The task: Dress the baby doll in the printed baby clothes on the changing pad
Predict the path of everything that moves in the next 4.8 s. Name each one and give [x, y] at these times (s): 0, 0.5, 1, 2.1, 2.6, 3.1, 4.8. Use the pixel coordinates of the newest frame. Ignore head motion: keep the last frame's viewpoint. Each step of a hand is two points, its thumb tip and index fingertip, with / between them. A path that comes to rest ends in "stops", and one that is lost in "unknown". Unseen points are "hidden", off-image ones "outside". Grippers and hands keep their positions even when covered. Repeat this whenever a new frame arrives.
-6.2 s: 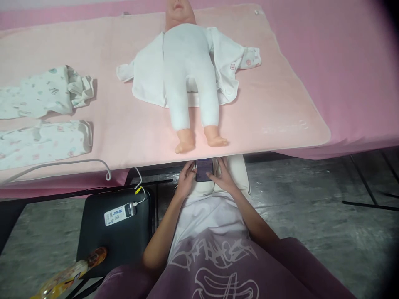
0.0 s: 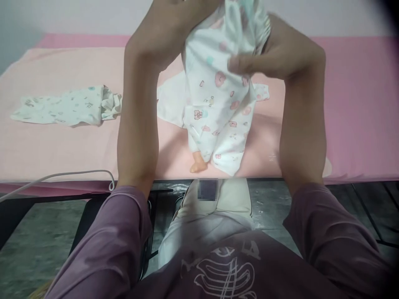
white baby pants with pink print: [221, 91] [235, 68] [221, 67] [221, 131] [202, 154] [200, 163] [217, 135]
baby doll: [198, 159] [198, 159] [198, 159] [198, 159] [198, 159] [198, 159] [209, 91]
right hand: [223, 57]/[226, 65] outside [236, 47]/[217, 54] [213, 127]/[215, 119] [205, 148]/[210, 135] [201, 159]/[205, 158] [223, 113]/[220, 118]

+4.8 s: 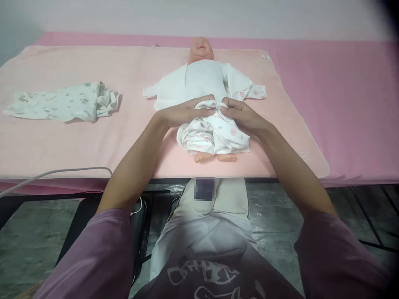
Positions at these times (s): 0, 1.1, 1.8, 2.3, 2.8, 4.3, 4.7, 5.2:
white baby pants with pink print: [213, 133] [214, 131] [212, 132] [211, 129] [210, 128] [213, 131] [212, 133] [218, 142]
left hand: [217, 110]/[209, 105] [215, 105]/[211, 102] [216, 117]/[210, 111] [211, 102]/[213, 109] [210, 100]/[213, 104] [213, 128]/[217, 122] [210, 133]/[215, 128] [219, 140]/[229, 126]
right hand: [219, 109]/[216, 116] [221, 140]/[213, 126] [213, 112]/[211, 110] [221, 103]/[213, 112] [220, 120]/[213, 117] [229, 137]/[216, 124] [225, 127]/[214, 124] [225, 150]/[229, 142]

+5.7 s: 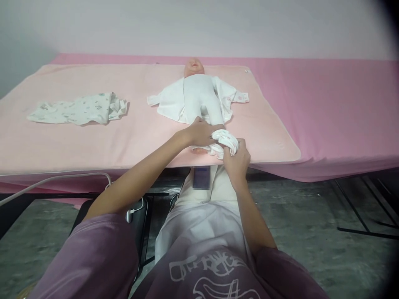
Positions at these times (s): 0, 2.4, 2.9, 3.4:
white baby pants with pink print: [221, 144] [202, 125] [201, 121] [200, 123]
baby doll: [201, 99] [195, 84] stops
left hand: [217, 140]/[223, 135] [180, 97]/[183, 112] [194, 89]/[183, 98] [184, 87]/[185, 102]
right hand: [228, 147]/[230, 144] [216, 94]/[224, 107] [198, 91]/[212, 100] [204, 88]/[211, 100]

